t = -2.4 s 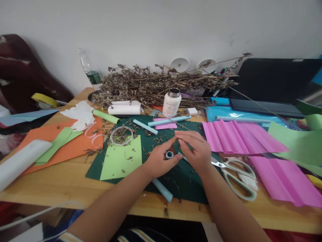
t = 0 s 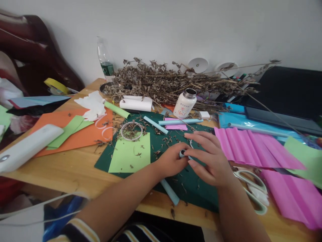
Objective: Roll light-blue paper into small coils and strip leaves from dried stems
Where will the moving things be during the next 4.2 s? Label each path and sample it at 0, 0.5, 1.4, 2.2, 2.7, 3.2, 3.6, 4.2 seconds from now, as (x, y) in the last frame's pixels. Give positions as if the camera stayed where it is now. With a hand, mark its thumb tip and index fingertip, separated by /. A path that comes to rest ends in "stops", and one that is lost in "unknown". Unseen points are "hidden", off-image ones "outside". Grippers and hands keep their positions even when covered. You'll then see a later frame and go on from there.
short light-blue paper tube: (182, 154) (186, 160) (165, 144) (221, 178) (215, 172) stops
long thin pale rod: (257, 206) (257, 206) (221, 189) hidden outside (304, 153) (296, 158) (291, 165)
left hand: (190, 158)/(191, 157) (192, 165)/(192, 166) (170, 130)/(170, 132) (237, 186)/(227, 186) (231, 181)/(229, 181) (222, 177)/(225, 178) (223, 179)/(225, 180) (223, 182)/(228, 180)
right hand: (191, 159)/(185, 155) (196, 163)/(192, 166) (194, 162)/(198, 159) unknown

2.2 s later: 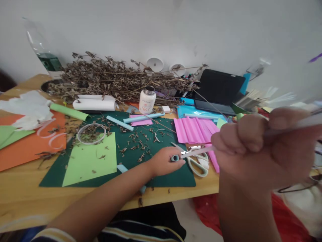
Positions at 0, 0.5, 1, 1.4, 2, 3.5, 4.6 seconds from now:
short light-blue paper tube: (175, 159) (171, 155) (172, 154) (172, 155) (172, 155) (172, 157) (166, 149)
long thin pale rod: (264, 135) (209, 134) (202, 126) (200, 130) (197, 135) (199, 137) hidden
left hand: (185, 161)/(179, 164) (181, 159)/(181, 160) (176, 158)/(179, 158) (177, 159)/(179, 159) (178, 162)/(181, 159) (177, 162)/(178, 162) (173, 152)/(171, 150)
right hand: (315, 107)/(282, 131) (206, 139)/(189, 151) (202, 127)/(192, 145) (206, 133)/(193, 151) (190, 145)/(185, 158) (192, 144)/(187, 157) unknown

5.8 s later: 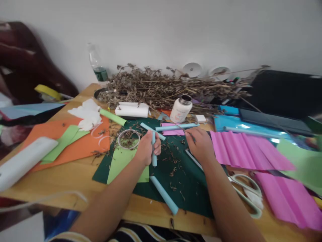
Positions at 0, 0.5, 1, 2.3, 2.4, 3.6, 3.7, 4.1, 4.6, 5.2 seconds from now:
short light-blue paper tube: (154, 149) (149, 140) (164, 138) (161, 144) (161, 145) (163, 147) (161, 148) (166, 152) (165, 152) (164, 151)
small dried leaf sprig: hidden hidden hidden hidden hidden (179, 159) (175, 151) stops
left hand: (151, 130)/(158, 138) (139, 129)/(148, 131) (165, 143)/(167, 128) (165, 145)/(166, 139) (166, 145)/(166, 139) (168, 149)/(168, 143) (169, 151)/(167, 147) (176, 158)/(175, 148) (174, 154)/(173, 152) (174, 153)/(174, 150)
right hand: (187, 137)/(184, 136) (176, 149)/(174, 149) (169, 160)/(169, 157) (169, 157)/(167, 158) (170, 156)/(169, 157) (172, 161)/(172, 162) (176, 153)/(177, 153) (179, 151)/(180, 151) (176, 151)/(177, 151) (175, 152)/(176, 151)

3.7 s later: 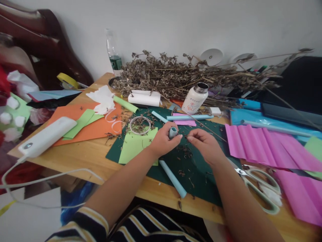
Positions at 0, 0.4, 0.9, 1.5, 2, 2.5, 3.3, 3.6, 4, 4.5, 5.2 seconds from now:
short light-blue paper tube: (173, 132) (178, 138) (176, 138) (175, 136) (170, 138) (171, 142) (172, 142) (172, 144) stops
left hand: (180, 136)/(179, 132) (187, 143)/(186, 134) (186, 140)/(184, 138) (185, 138)/(185, 137) (184, 135)/(182, 137) (187, 138)/(183, 140) (188, 138)/(185, 139) (187, 138)/(182, 139) (188, 141)/(180, 142) (189, 137)/(182, 140) (188, 137)/(186, 139)
right hand: (187, 139)/(188, 140) (191, 136)/(192, 137) (188, 137)/(189, 137) (186, 138)/(187, 137) (185, 140)/(185, 137) (186, 140)/(183, 137) (189, 139)/(185, 136) (189, 140)/(183, 135) (189, 142)/(183, 139) (187, 142)/(184, 137) (187, 139)/(185, 136)

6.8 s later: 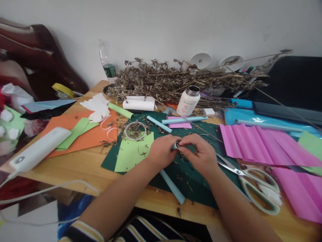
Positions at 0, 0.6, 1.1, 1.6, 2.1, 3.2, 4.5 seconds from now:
short light-blue paper tube: (175, 146) (178, 151) (176, 148) (176, 149) (175, 151) (180, 141) (181, 141)
left hand: (176, 147)/(182, 141) (181, 151)/(181, 147) (178, 150)/(179, 147) (179, 151)/(181, 146) (181, 154)/(181, 149) (181, 146)/(183, 137) (183, 146)/(185, 144)
right hand: (180, 147)/(180, 144) (181, 151)/(180, 151) (182, 153)/(178, 150) (181, 153)/(177, 151) (181, 159)/(177, 154) (186, 143)/(186, 139) (190, 141)/(185, 139)

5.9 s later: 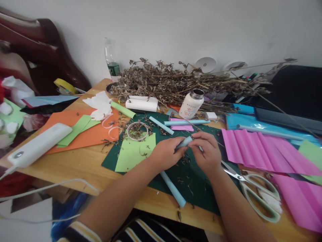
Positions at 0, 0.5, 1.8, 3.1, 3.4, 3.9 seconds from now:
short light-blue paper tube: (184, 143) (180, 140) (163, 142) hidden hidden (175, 147)
left hand: (186, 148)/(186, 145) (184, 143)/(184, 140) (153, 123)/(162, 143) (173, 137)/(171, 151) (180, 143)/(173, 154) (184, 147)/(174, 156)
right hand: (192, 144)/(190, 145) (203, 137)/(205, 138) (188, 144)/(187, 142) (190, 142)/(187, 143) (194, 141)/(195, 148) (192, 139)/(188, 137)

